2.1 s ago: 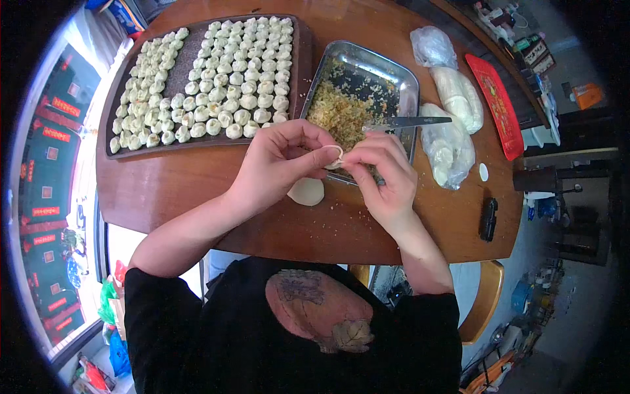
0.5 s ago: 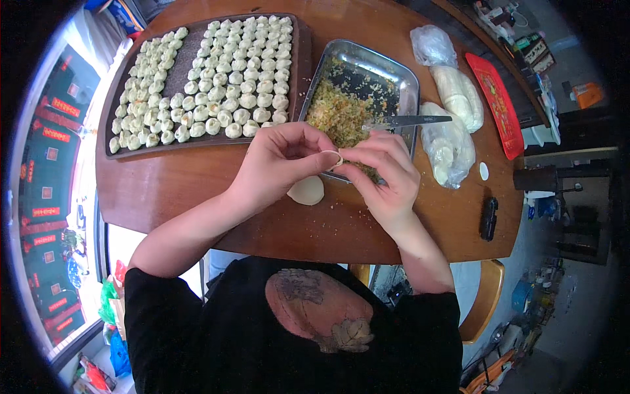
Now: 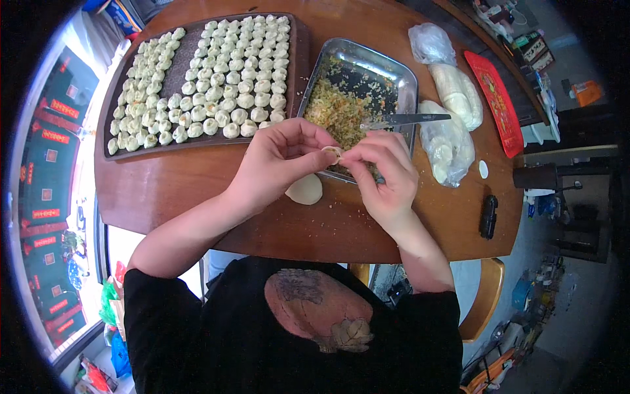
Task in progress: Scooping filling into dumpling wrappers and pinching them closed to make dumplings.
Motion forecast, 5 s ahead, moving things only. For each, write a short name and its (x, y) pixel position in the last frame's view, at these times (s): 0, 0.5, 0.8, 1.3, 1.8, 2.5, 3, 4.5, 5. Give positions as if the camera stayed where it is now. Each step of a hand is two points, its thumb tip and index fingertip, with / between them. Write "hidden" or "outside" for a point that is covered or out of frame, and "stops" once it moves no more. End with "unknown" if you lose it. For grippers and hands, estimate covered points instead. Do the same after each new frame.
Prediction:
right hand: (346, 161)/(350, 155) (345, 161)/(352, 156) (344, 160)/(353, 147) (348, 159)/(353, 147) (348, 157)/(357, 153) (343, 163)/(355, 150) (340, 167)/(351, 159) (343, 166)/(354, 160) (338, 171)/(349, 161)

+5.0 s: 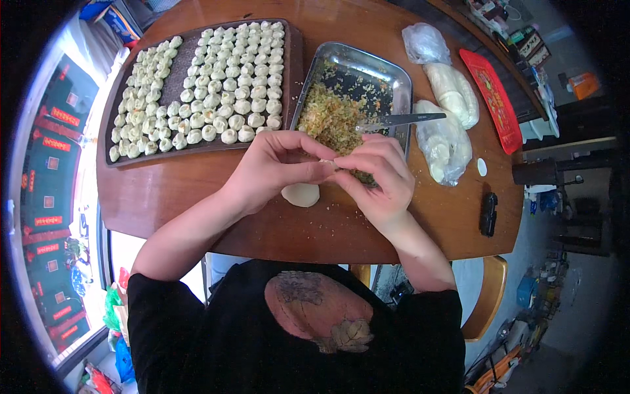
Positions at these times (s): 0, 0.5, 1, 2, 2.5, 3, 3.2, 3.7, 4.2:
small pleated dumpling: (328, 165) (334, 161) (336, 167) (328, 160) (334, 163) (335, 164) (325, 145) (180, 49) hidden
left hand: (323, 169)/(331, 157) (323, 160)/(335, 152) (323, 168)/(333, 159) (319, 151)/(325, 146) (322, 157)/(333, 151) (326, 167)/(334, 154) (320, 150)/(325, 132) (169, 61)/(177, 50) (164, 101)/(160, 92)
right hand: (333, 173)/(343, 162) (341, 167)/(348, 159) (332, 177)/(346, 169) (363, 151)/(365, 145) (341, 168)/(351, 160) (343, 165)/(349, 156) (367, 151)/(372, 135) (379, 145)/(377, 142) (348, 170)/(360, 170)

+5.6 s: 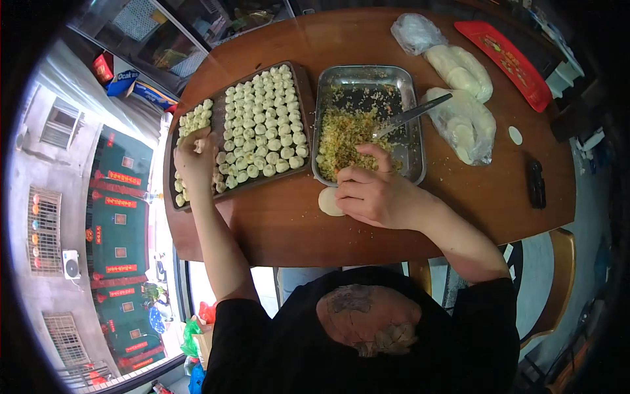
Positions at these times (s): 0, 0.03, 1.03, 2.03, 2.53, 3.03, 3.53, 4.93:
small pleated dumpling: (200, 145) (200, 142) (216, 148) stops
round dumpling wrapper: (333, 201) (333, 201) (341, 172) (339, 170) (341, 166) (348, 168) (338, 172) (347, 177)
left hand: (212, 139)/(207, 135) (216, 135)/(210, 132) (334, 179)/(334, 169) (327, 164)/(332, 163) (324, 162)/(330, 159) (335, 169)/(337, 166) (329, 164)/(332, 163) (337, 173)/(338, 168)
right hand: (353, 209)/(355, 209) (353, 208)/(356, 209) (352, 175)/(356, 166) (352, 176)/(357, 164) (348, 181)/(352, 159) (363, 156)/(361, 156) (346, 182)/(349, 162) (360, 163)/(360, 158)

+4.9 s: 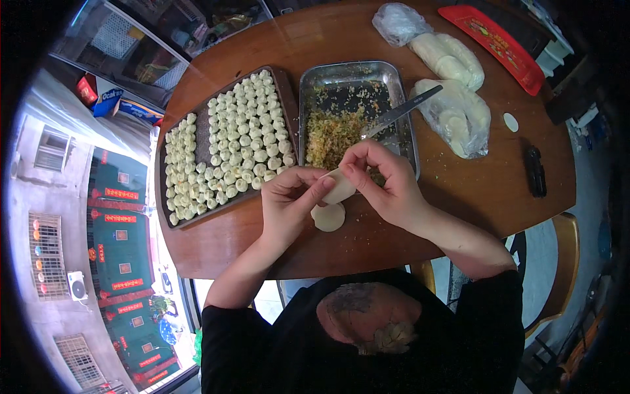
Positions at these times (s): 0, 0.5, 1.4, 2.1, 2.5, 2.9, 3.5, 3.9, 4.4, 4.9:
round dumpling wrapper: (337, 186) (331, 193) (340, 178) (342, 177) (332, 180) (323, 177) (295, 160) (299, 160) (289, 155) (305, 162)
left hand: (325, 183)/(326, 178) (322, 187)/(324, 184) (321, 177)/(326, 168) (337, 190)/(329, 159) (325, 181)/(327, 175) (312, 172)/(316, 171) (283, 156)/(292, 150) (287, 158)/(298, 151) (278, 156)/(288, 150) (291, 162)/(303, 155)
right hand: (348, 171)/(348, 166) (338, 185)/(341, 179) (347, 169)/(347, 164) (350, 165)/(348, 162) (341, 184)/(339, 163) (345, 180)/(348, 147) (424, 90)/(439, 82) (426, 87)/(424, 85) (423, 91)/(419, 93) (408, 100)/(400, 108)

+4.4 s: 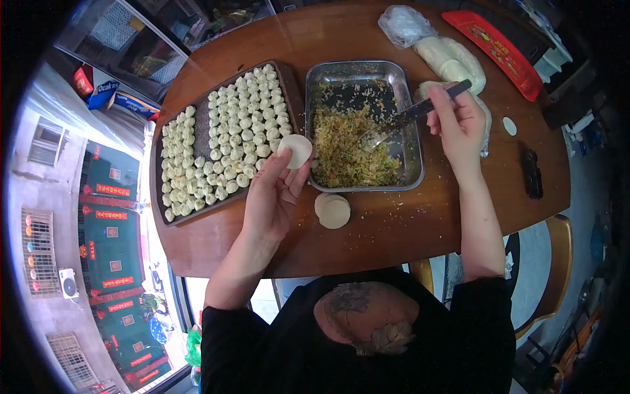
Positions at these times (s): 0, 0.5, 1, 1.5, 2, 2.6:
round dumpling wrapper: (294, 151) (311, 158) (327, 164) stops
flat metal filling spatula: (416, 111) (406, 117) (407, 113) (394, 145) (396, 148) (423, 109)
left hand: (283, 151)/(293, 145) (297, 158)/(309, 151) (313, 169)/(326, 158) (312, 169)/(326, 154) stops
right hand: (432, 92)/(426, 94) (416, 100)/(408, 107) (438, 94)/(424, 99) (422, 140)/(412, 134) (425, 147)/(415, 140) (447, 91)/(438, 93)

